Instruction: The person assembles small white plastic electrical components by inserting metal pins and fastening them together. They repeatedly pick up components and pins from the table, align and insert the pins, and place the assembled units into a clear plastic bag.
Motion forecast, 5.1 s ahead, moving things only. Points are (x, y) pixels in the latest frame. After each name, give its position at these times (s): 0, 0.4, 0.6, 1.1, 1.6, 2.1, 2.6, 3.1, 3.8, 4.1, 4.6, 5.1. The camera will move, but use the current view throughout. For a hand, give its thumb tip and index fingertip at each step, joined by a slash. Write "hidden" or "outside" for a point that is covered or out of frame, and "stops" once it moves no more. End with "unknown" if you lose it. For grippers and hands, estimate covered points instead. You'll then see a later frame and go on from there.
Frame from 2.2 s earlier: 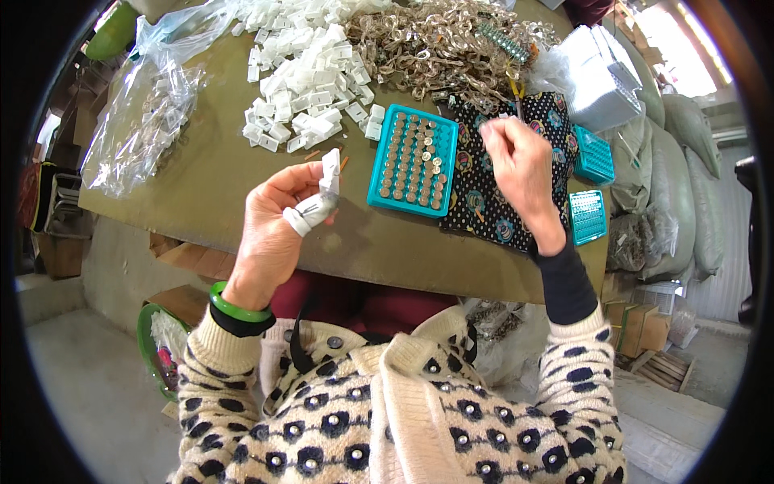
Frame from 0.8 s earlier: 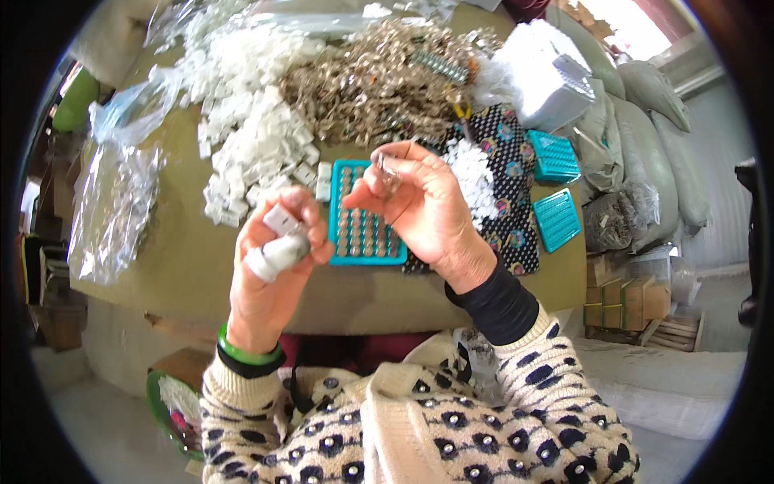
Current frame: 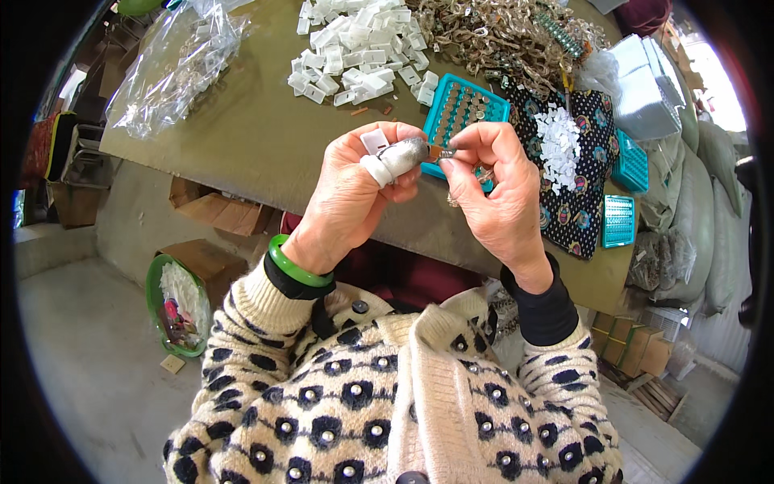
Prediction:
white hinged plastic battery case: (375, 143) (384, 174) (370, 170) (376, 183) (382, 190) (385, 172) (398, 170) (394, 169) (304, 142) (306, 153) (302, 155) (310, 156)
coiled light wire with switch module: (449, 167) (446, 182) (436, 186) (443, 207) (422, 191) (429, 190) (431, 191) (412, 188) (338, 146) (341, 152) stops
left hand: (414, 141)/(421, 137) (424, 182)/(425, 166) (394, 169)/(410, 165) (388, 178)/(414, 187) (368, 167)/(402, 171) (388, 186)/(406, 157) (392, 194)/(404, 159) (403, 203)/(401, 183) (316, 149)/(304, 134) (317, 158)/(305, 141) (313, 159)/(301, 141) (322, 160)/(309, 141)
right hand: (445, 163)/(456, 137) (444, 180)/(448, 173) (441, 193)/(440, 183) (447, 203)/(447, 208) (432, 193)/(436, 185) (432, 202)/(438, 191) (436, 195)/(445, 190) (417, 197)/(422, 197) outside (516, 16)/(519, 5) (539, 19)/(536, 7) (519, 22)/(512, 3)

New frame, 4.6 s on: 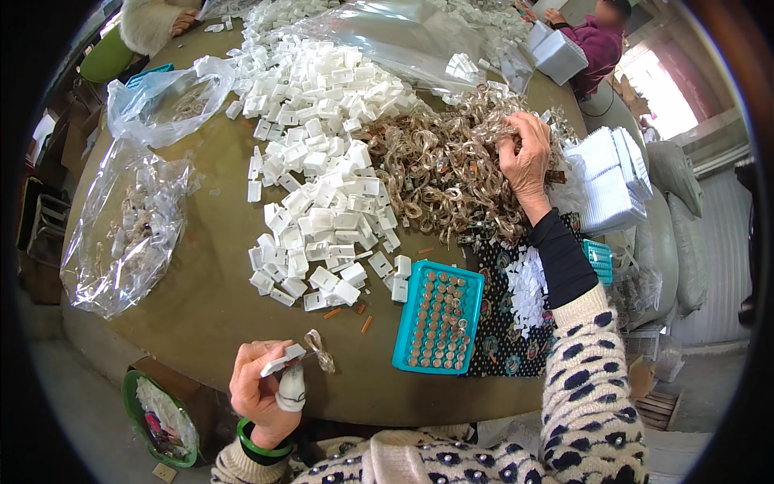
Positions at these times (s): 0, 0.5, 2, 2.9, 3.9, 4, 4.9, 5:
white hinged plastic battery case: (283, 361) (291, 359) (285, 356) (284, 356) (365, 375) (370, 377) (398, 386) (395, 387)
coiled light wire with switch module: (319, 351) (322, 353) (317, 350) (318, 350) (392, 385) (396, 388) (429, 394) (427, 394)
flat stack of clear plastic bags: (399, 42) (399, 42) (415, 27) (414, 27) (428, 34) stops
left hand: (294, 358)/(279, 350) (302, 359)/(287, 348) (289, 358)/(285, 345) (299, 361)/(289, 351) (378, 387)/(369, 368) (380, 390)/(370, 373) (400, 393)/(401, 383) (399, 394)/(399, 385)
right hand: (509, 137)/(507, 122) (489, 145)/(481, 117) (460, 102)/(460, 90) (448, 69)/(450, 63) (386, 399)/(394, 372) (392, 394)/(402, 376) (435, 388)/(443, 395) (436, 385)/(440, 395)

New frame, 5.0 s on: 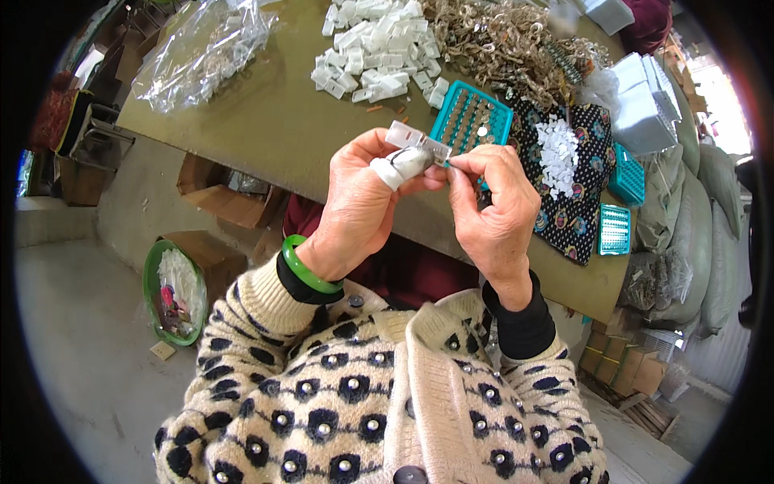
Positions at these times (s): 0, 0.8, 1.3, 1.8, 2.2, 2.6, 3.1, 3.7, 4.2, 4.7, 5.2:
white hinged plastic battery case: (418, 143) (385, 144) (374, 145) (369, 142) (399, 160) (414, 182) (418, 158) (405, 154) (414, 146) (419, 137) (357, 130)
coiled light wire with switch module: (449, 166) (438, 182) (431, 182) (388, 186) (404, 196) (418, 205) (424, 208) (419, 194) (417, 194) hidden hidden
left hand: (421, 148)/(422, 145) (381, 147)/(390, 131) (357, 142)/(385, 127) (363, 148)/(365, 119) (399, 175)/(395, 159) (409, 200)/(409, 182) (416, 169)/(417, 160) (410, 159)/(401, 152) (406, 159)/(415, 143) (411, 156)/(417, 139) (357, 146)/(357, 125)
right hand: (459, 169)/(462, 166) (420, 170)/(425, 169) (406, 162)/(414, 170) (393, 173)/(394, 182) (413, 183)/(409, 171) (420, 206)/(420, 195) (491, 114)/(490, 109) (493, 119)/(492, 113) (501, 114)/(502, 111) (501, 141)/(499, 135) (450, 107)/(448, 100)

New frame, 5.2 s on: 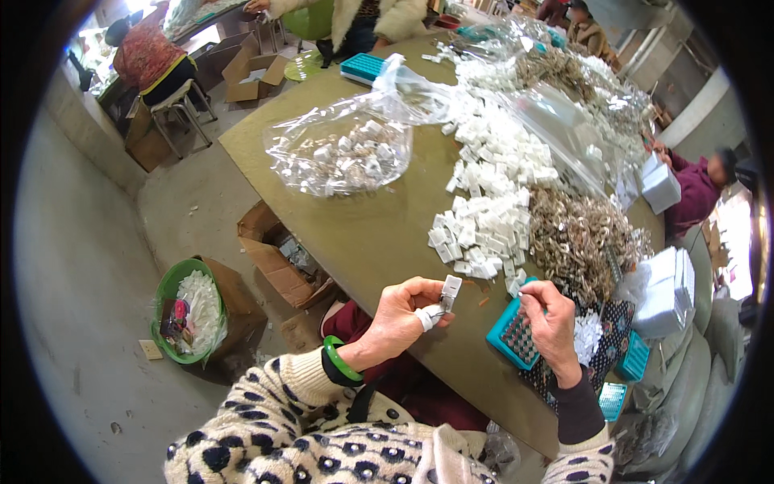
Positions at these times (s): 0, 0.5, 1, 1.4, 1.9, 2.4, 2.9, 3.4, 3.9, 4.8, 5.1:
white hinged plastic battery case: (450, 294) (422, 259) (414, 263) (427, 270) (472, 300) (490, 321) (501, 336) (504, 334) (508, 329) (496, 329) (492, 334)
coiled light wire with switch module: hidden hidden hidden hidden (435, 345) (459, 365) (468, 377) (488, 373) (486, 373) (466, 375) (466, 379)
button cell battery: hidden hidden hidden hidden hidden hidden hidden (537, 331) (526, 343) (492, 340) (489, 342)
left hand: (445, 308)/(450, 289) (415, 272)/(417, 255) (409, 275)/(410, 254) (422, 288)/(427, 269) (455, 315)/(460, 296) (479, 338)/(484, 317) (488, 351)/(493, 337) (494, 335)/(498, 330) (494, 334)/(502, 326) (478, 337)/(489, 325) (476, 345)/(483, 334)
right hand: (523, 298)/(524, 292) (399, 99)/(397, 95) (391, 154)/(386, 146) (433, 275)/(430, 262) (473, 316)/(476, 307) (500, 342)/(496, 327) (497, 353)/(500, 348) (542, 340)/(543, 333) (530, 346)/(534, 342) (493, 341)/(500, 337) (497, 341)/(498, 316)

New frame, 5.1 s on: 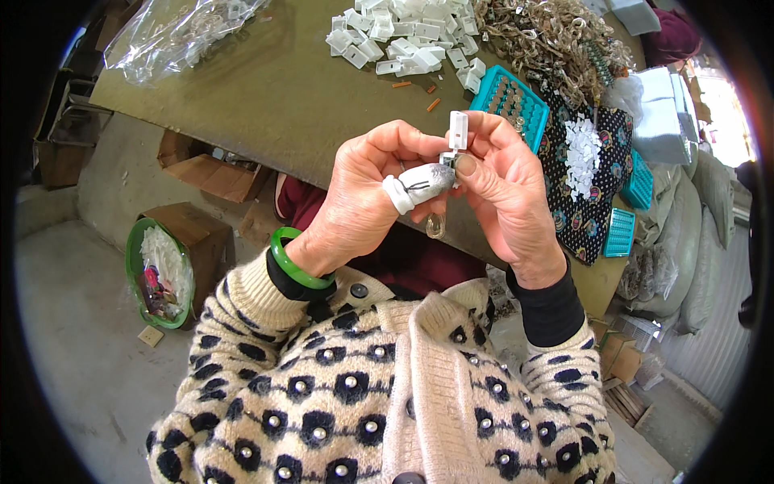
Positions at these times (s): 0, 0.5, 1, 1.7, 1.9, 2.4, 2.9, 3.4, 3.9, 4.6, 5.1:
white hinged plastic battery case: (456, 145) (454, 163) (459, 180) (460, 201) (454, 197) (399, 159) (433, 168) (445, 172) (451, 183) (443, 191) (458, 199)
coiled light wire with switch module: (435, 223) (447, 225) (461, 232) (440, 249) (436, 249) hidden hidden hidden hidden hidden hidden
small white plastic tab: hidden hidden hidden hidden hidden hidden (568, 188) (552, 189) (472, 181) (453, 192) (467, 197)
left hand: (435, 168)/(442, 149) (425, 166)/(440, 155) (436, 184)/(443, 169) (444, 195)/(443, 195) (434, 191)/(432, 195) (375, 164)/(395, 134) (420, 171)/(428, 149) (429, 168)/(447, 146) (427, 166)/(451, 157) (422, 179)/(441, 169) (445, 192)/(454, 181)
right hand: (466, 154)/(457, 118) (470, 153)/(473, 135) (461, 178)/(473, 168) (446, 201)/(464, 182) (440, 198)/(457, 181) (542, 215)/(549, 203) (566, 196)/(571, 192) (558, 194)/(556, 187) (479, 181)/(482, 172) (462, 193)/(463, 189) (474, 197)/(481, 194)

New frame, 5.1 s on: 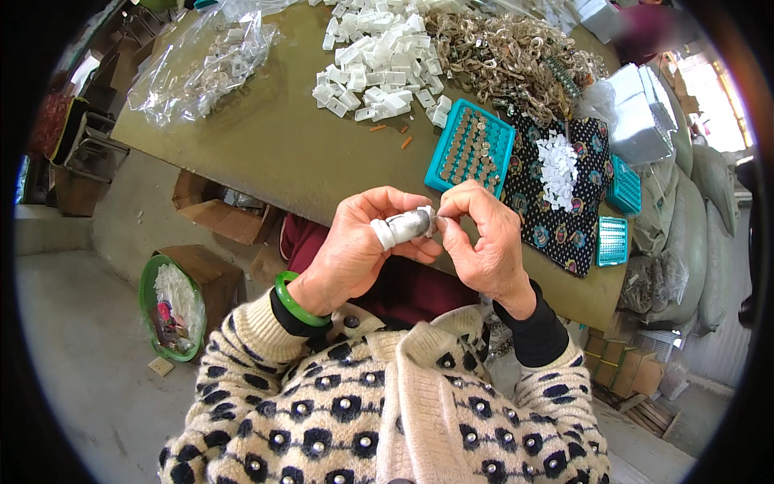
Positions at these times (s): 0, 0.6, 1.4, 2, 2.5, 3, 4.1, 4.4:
white hinged plastic battery case: (428, 220) (399, 173) (388, 174) (377, 182) (369, 189) (364, 206) hidden hidden
coiled light wire with switch module: hidden (457, 57) (440, 83) (418, 119) (420, 173) (416, 190) (389, 207) (422, 187)
left hand: (415, 214)/(424, 205) (390, 162)/(399, 155) (382, 145)/(401, 135) (390, 153)/(396, 139) (408, 192)/(407, 176) (404, 201)/(399, 192) (369, 186)/(381, 200) (395, 106)/(390, 88)
right hand: (444, 218)/(447, 213) (471, 71)/(464, 63) (442, 65)/(448, 74) (448, 126)/(456, 87) (429, 176)/(423, 165) (425, 199)/(420, 189) (401, 214)/(399, 200) (429, 194)/(429, 187)

